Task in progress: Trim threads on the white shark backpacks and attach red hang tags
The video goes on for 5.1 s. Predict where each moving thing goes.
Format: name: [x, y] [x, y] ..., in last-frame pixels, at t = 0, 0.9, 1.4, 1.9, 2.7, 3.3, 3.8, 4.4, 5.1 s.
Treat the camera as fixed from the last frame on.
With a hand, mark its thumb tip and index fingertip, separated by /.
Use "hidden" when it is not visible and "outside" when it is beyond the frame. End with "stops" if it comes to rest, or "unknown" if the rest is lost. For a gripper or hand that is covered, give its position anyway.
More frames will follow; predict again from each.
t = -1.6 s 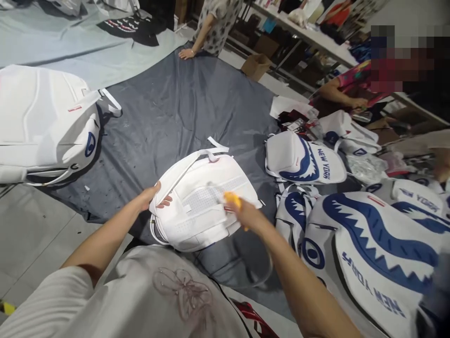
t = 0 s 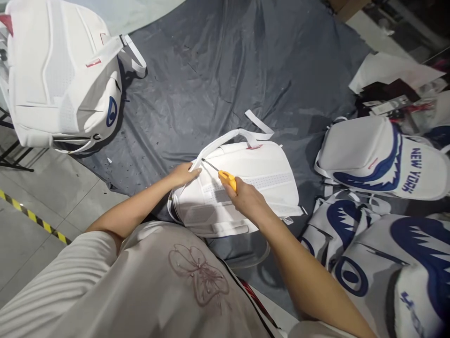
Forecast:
white shark backpack: [236, 188] [242, 183] [243, 182] [243, 180] [241, 185] [235, 189] [242, 200] [239, 188] [244, 183]
yellow air blow gun: [228, 179] [245, 178] [244, 178] [241, 177] [261, 234] [278, 284] [280, 275] [266, 288] hidden
left hand: [200, 171]/[196, 172] [213, 145]/[214, 150] [214, 148]/[216, 150] [215, 148]/[217, 150] [212, 179]/[213, 163] [209, 217]/[220, 206] [225, 220]/[223, 217] [217, 226]/[221, 202] [202, 167]/[212, 187]
right hand: [224, 184]/[229, 187] [241, 182]/[242, 183] [240, 181]/[240, 185] [238, 179]/[237, 182] unknown

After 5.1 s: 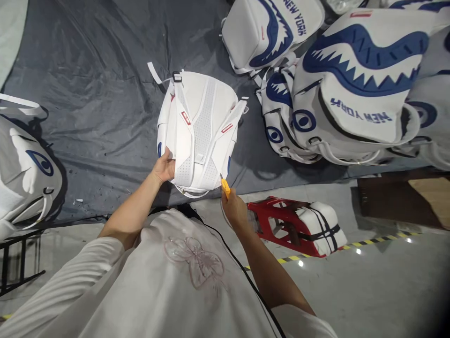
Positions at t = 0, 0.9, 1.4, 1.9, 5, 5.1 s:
white shark backpack: [199, 131] [196, 131] [193, 132] [194, 131] [189, 146] [190, 148]
yellow air blow gun: hidden [227, 193] [206, 213] [208, 207] [242, 198] [228, 212]
left hand: [167, 147]/[186, 153] [159, 147]/[180, 153] [167, 148]/[185, 154] [194, 188]/[206, 170] [188, 137]/[191, 136] [189, 136]/[192, 137]

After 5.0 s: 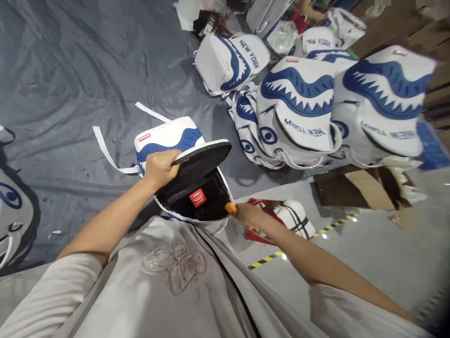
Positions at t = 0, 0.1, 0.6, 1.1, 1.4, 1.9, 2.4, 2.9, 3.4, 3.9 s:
white shark backpack: [181, 167] [182, 168] [188, 160] [187, 161] [186, 161] [184, 164] [183, 164] [184, 166] [184, 164] [192, 167]
yellow air blow gun: [231, 208] [220, 223] [222, 193] [222, 191] [198, 189] [220, 183] [240, 200] [242, 215] [256, 218] [257, 220]
left hand: [180, 159]/[182, 158] [180, 158]/[183, 158] [190, 152]/[187, 152] [190, 151]/[188, 152] [202, 166]/[200, 165] [193, 159]/[189, 158] [194, 158]/[189, 157] [191, 161]/[188, 160] [182, 160]/[180, 160] [176, 170]/[172, 172]
right hand: [228, 212]/[233, 213] [223, 228]/[227, 231] [218, 196]/[223, 199] [220, 195]/[221, 200] [198, 195]/[201, 192] [219, 189]/[224, 187] [232, 206]/[242, 208] [238, 224]/[244, 224] [247, 219]/[248, 223] [253, 215]/[252, 218]

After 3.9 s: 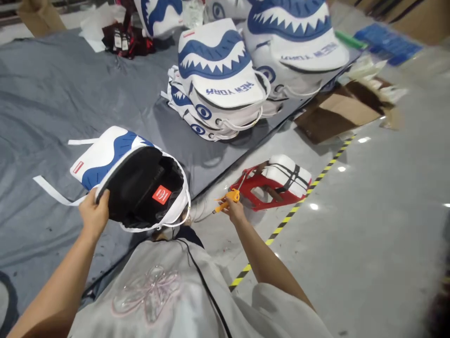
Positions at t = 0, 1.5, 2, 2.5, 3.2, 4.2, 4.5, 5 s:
white shark backpack: [130, 180] [143, 178] [143, 187] [125, 208] [147, 192] [131, 209] [128, 214] [123, 218]
small metal thread snips: hidden hidden hidden hidden [149, 208] [146, 224] [121, 224] hidden
left hand: [109, 192]/[108, 195] [141, 227]/[134, 211] [111, 205]/[125, 199] [156, 220]/[147, 202] [113, 237]/[111, 234] [95, 251]/[109, 255] [96, 255]/[111, 255] [112, 251]/[123, 246]

